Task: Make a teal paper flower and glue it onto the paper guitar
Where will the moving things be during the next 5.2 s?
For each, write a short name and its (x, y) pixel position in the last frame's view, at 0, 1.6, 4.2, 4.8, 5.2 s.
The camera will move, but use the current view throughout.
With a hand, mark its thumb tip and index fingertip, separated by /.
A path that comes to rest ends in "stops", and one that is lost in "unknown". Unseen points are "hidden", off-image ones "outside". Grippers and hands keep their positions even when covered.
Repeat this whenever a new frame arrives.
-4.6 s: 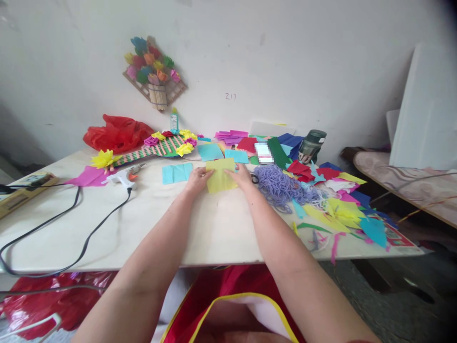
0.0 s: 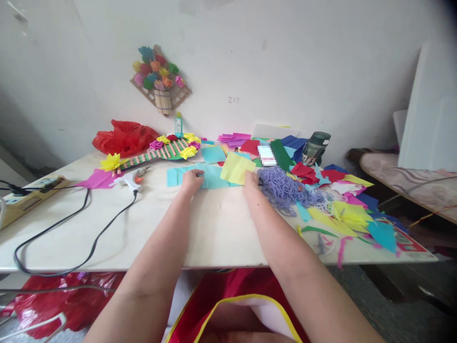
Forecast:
yellow paper square: hidden (208, 170) (212, 178) (209, 180) (208, 181)
teal paper square: (211, 176) (211, 182) (212, 190) (207, 190) (204, 190)
teal paper square: (231, 183) (231, 175) (250, 179) stops
left hand: (201, 179)/(205, 175) (200, 166)/(198, 169) (205, 176)/(203, 178) (203, 179)/(198, 170) (202, 178)/(196, 170)

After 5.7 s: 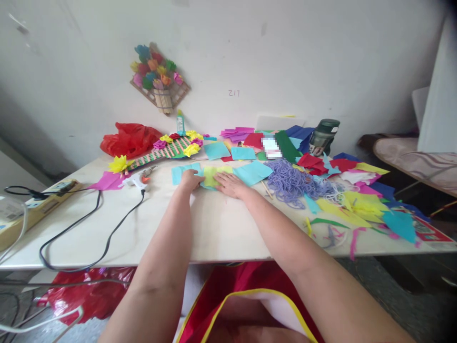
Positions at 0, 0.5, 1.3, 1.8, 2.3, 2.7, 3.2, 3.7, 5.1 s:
left hand: (207, 180)/(198, 172) (209, 175)/(201, 166) (202, 180)/(204, 170) (209, 168)/(204, 168) (209, 179)/(202, 169) (206, 181)/(202, 169) (210, 179)/(206, 167) (210, 179)/(206, 167) (207, 182)/(206, 167)
right hand: (214, 186)/(213, 177) (214, 186)/(213, 177) (219, 181)/(218, 173) (217, 182)/(217, 175) (214, 183)/(217, 175) (224, 178)/(225, 169) (228, 176)/(229, 166) (217, 185)/(214, 173) (217, 183)/(215, 185)

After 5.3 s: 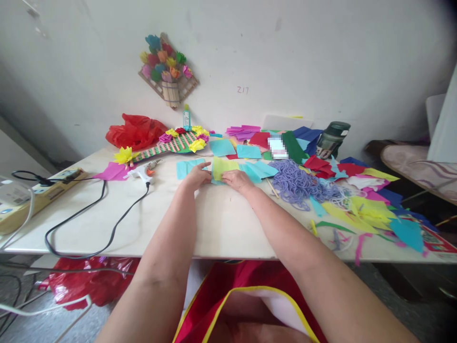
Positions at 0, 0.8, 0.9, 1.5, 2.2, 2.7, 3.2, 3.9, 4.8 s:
right hand: (222, 180)/(220, 181) (224, 177)/(222, 180) (224, 179)/(222, 181) (223, 181)/(221, 182) (222, 181)/(220, 182) (222, 182)/(220, 183) (221, 182)/(219, 184) (220, 179)/(219, 171) (219, 180)/(219, 172)

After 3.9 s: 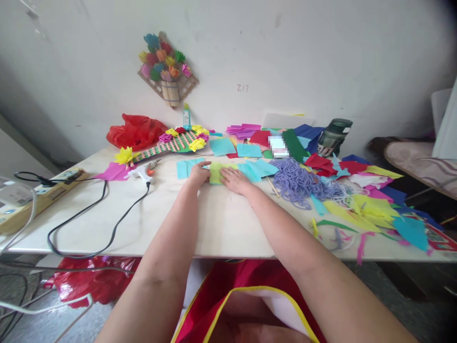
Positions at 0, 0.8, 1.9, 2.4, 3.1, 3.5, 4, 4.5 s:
right hand: (220, 178)/(219, 171) (219, 179)/(219, 172) (219, 179)/(220, 171) (219, 178)/(220, 171) (226, 176)/(225, 170) (237, 174)/(236, 166) (220, 179)/(218, 172) (218, 182)/(217, 172)

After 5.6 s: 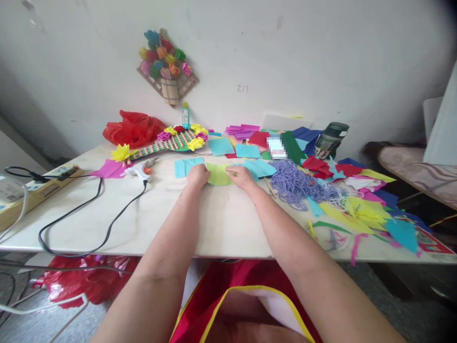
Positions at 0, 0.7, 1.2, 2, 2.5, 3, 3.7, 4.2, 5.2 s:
yellow paper square: (218, 174) (215, 173) (217, 173) (219, 175) (221, 174) (227, 173) (228, 171) (230, 176) (227, 177)
left hand: (207, 173)/(208, 174) (207, 172)/(207, 173) (213, 163)/(211, 168) (214, 169)/(216, 170) (214, 170)/(216, 167) (217, 173)/(219, 170) (220, 173)/(221, 174) (225, 176)/(223, 171) (222, 177)/(213, 173)

